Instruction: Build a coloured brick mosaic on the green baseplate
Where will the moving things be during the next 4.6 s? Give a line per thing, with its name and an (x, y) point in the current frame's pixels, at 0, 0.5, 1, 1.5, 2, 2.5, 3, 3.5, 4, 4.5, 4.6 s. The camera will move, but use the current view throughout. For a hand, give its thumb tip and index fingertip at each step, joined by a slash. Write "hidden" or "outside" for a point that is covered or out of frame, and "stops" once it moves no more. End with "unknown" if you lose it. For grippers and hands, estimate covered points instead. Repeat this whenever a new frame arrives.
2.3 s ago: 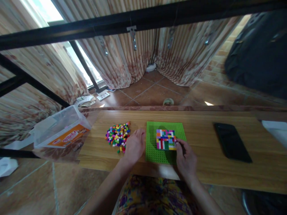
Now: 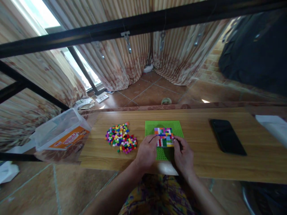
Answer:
left hand: (156, 142)/(161, 138) (132, 137)/(135, 134) (135, 138)/(136, 139) (147, 138)/(148, 141) (153, 139)/(156, 139) (153, 138)/(156, 136) (153, 138)/(156, 137) (153, 141)/(156, 139) (155, 141)/(158, 138) stops

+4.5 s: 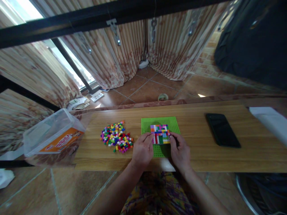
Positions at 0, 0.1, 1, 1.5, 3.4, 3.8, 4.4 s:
black smartphone: (222, 130) (222, 130) (222, 130) (220, 127) (212, 126) stops
left hand: (151, 140)/(156, 136) (151, 139)/(156, 135) (150, 130)/(149, 123) stops
right hand: (172, 137)/(168, 134) (172, 137)/(168, 134) (216, 132)/(223, 127) (206, 127)/(231, 128) (222, 119)/(223, 120) (235, 122)/(230, 122) (232, 133)/(224, 132)

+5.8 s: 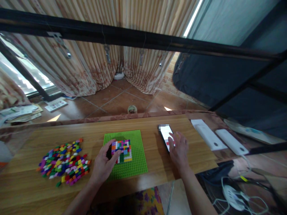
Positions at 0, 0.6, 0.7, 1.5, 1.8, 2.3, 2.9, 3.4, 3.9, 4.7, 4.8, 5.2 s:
left hand: (118, 150)/(114, 141) (118, 151)/(115, 141) (118, 151)/(115, 141) (119, 150)/(115, 141) (119, 151)/(115, 141) (119, 151)/(115, 141) (112, 149)/(114, 141) (112, 148)/(115, 141) (112, 150)/(116, 143) (115, 151)/(115, 143) (115, 151)/(115, 143) (90, 165)/(94, 157)
right hand: (170, 139)/(169, 135) (163, 134)/(165, 129) (164, 134)/(167, 129) (174, 142)/(175, 138) (174, 141)/(175, 137) (178, 148)/(177, 144) (152, 159)/(150, 150) (127, 144)/(126, 137) (127, 147)/(125, 140) stops

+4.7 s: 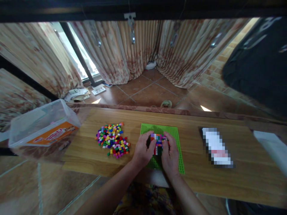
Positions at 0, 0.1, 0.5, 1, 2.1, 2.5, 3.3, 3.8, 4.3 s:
small yellow brick: hidden hidden hidden hidden (113, 161) (157, 152) (170, 149) (168, 147) hidden
left hand: (154, 140)/(153, 133) (154, 141)/(153, 133) (132, 146)/(136, 141) (104, 160)/(108, 154) (123, 153)/(125, 149) (162, 154)/(160, 150) (168, 150)/(168, 150) stops
right hand: (166, 141)/(163, 133) (166, 141)/(164, 133) (166, 141)/(164, 134) (166, 142)/(164, 134) (172, 142)/(167, 135) (173, 142)/(168, 135) (175, 142)/(169, 135) (170, 144)/(170, 135) (169, 145)/(169, 136)

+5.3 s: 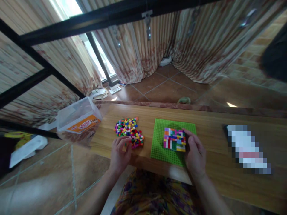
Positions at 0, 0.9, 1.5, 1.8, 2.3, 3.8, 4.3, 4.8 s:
small purple brick: hidden (134, 146) (176, 142) (175, 141) hidden hidden hidden hidden
left hand: (129, 144)/(132, 141) (137, 145)/(139, 145) (176, 143)/(178, 143) (175, 142)/(174, 141) (173, 143)/(174, 144) (134, 139)/(137, 136) (133, 137)/(135, 137) (153, 142)/(154, 143)
right hand: (190, 139)/(184, 131) (186, 138)/(184, 132) (187, 137)/(184, 131) (182, 139)/(183, 131) (177, 141)/(181, 131) (178, 141)/(182, 130) (179, 140)/(182, 131) (180, 140)/(182, 130)

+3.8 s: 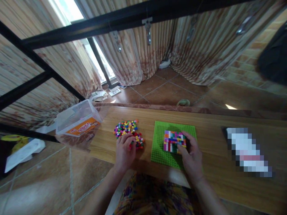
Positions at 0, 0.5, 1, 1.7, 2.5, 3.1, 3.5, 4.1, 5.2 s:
small light pink brick: hidden hidden (155, 144) (169, 145) (173, 143) (176, 142) hidden hidden hidden
left hand: (135, 141)/(137, 139) (134, 140)/(136, 140) (154, 145)/(155, 146) (168, 147)/(171, 148) (171, 146)/(174, 146) (174, 146)/(176, 145) (174, 145)/(175, 144) (173, 145)/(175, 144) (138, 124)/(139, 121)

